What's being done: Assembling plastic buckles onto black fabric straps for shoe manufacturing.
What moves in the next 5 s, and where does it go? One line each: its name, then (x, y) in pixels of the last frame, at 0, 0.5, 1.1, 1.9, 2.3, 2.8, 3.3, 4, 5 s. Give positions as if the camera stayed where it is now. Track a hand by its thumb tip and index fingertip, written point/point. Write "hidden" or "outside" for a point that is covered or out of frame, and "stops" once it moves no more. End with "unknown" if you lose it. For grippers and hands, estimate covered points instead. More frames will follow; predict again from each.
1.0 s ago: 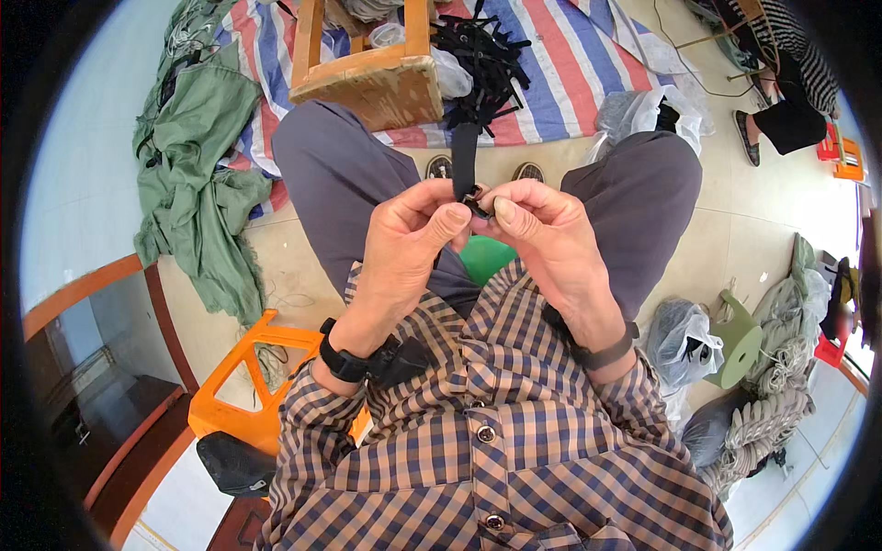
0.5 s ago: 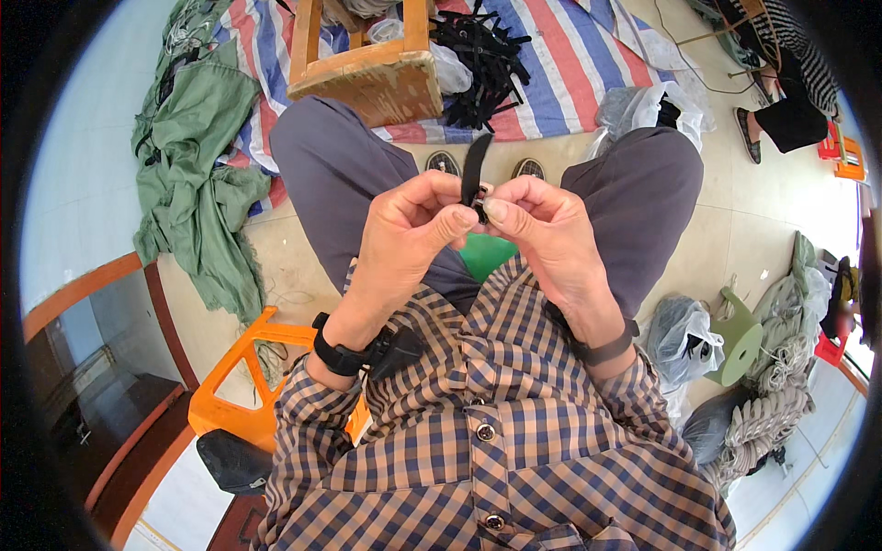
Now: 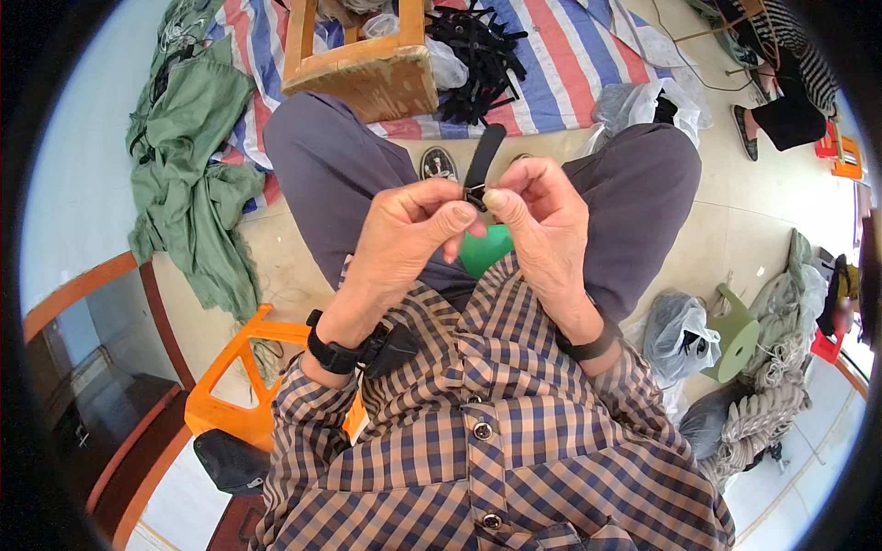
black strap with buckle: (482, 164) (478, 176) (481, 188) (472, 196) (473, 196) (487, 188) (485, 195) (476, 177) (477, 192)
left hand: (470, 207)/(477, 203) (469, 201)/(467, 191) (471, 196)/(468, 193) (461, 199)/(461, 196) (466, 200)/(463, 199) (476, 198)/(472, 204) (477, 205)/(469, 205) (454, 200)/(467, 214) (471, 217)/(472, 232)
right hand: (489, 193)/(494, 187) (478, 212)/(488, 178) (475, 205)/(491, 179) (471, 209)/(469, 187) (490, 192)/(477, 186) (499, 173)/(497, 179) (490, 168)/(489, 189) (527, 151)/(501, 172) (488, 170)/(487, 184)

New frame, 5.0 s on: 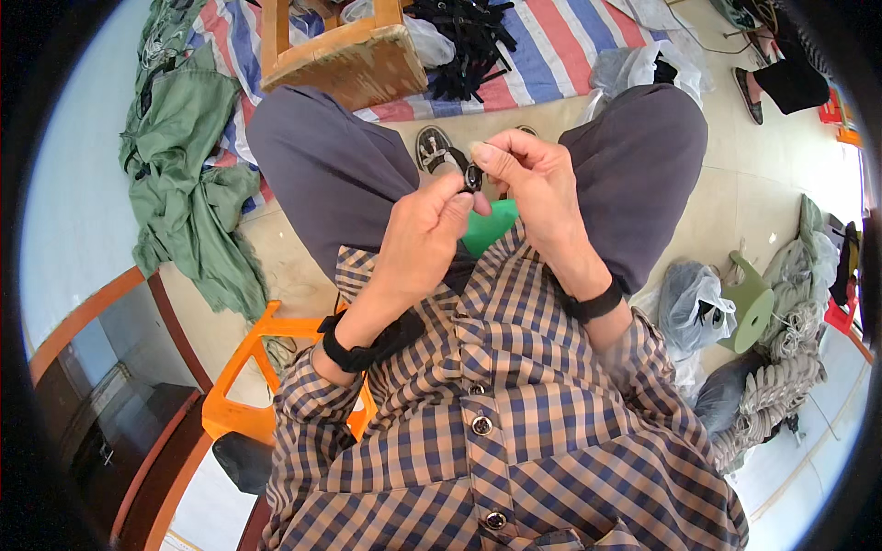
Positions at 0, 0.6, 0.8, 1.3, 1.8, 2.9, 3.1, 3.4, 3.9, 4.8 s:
black strap with buckle: (467, 172) (461, 155) (468, 159) (484, 163) (498, 135) hidden hidden hidden hidden hidden
left hand: (463, 198)/(467, 214) (455, 192)/(474, 200) (460, 191)/(475, 207) (482, 194)/(483, 219) (480, 169)/(491, 198) (433, 220)/(441, 221) (418, 216)/(425, 212) (340, 193)/(342, 183) (263, 178)/(243, 148) outside
right hand: (477, 148)/(478, 162) (506, 131)/(472, 137) (486, 139)/(468, 157) (485, 145)/(491, 183) (513, 125)/(512, 142) outside (609, 32)/(600, 22) (635, 172)/(643, 153) (618, 216)/(618, 210) (590, 32)/(574, 34)

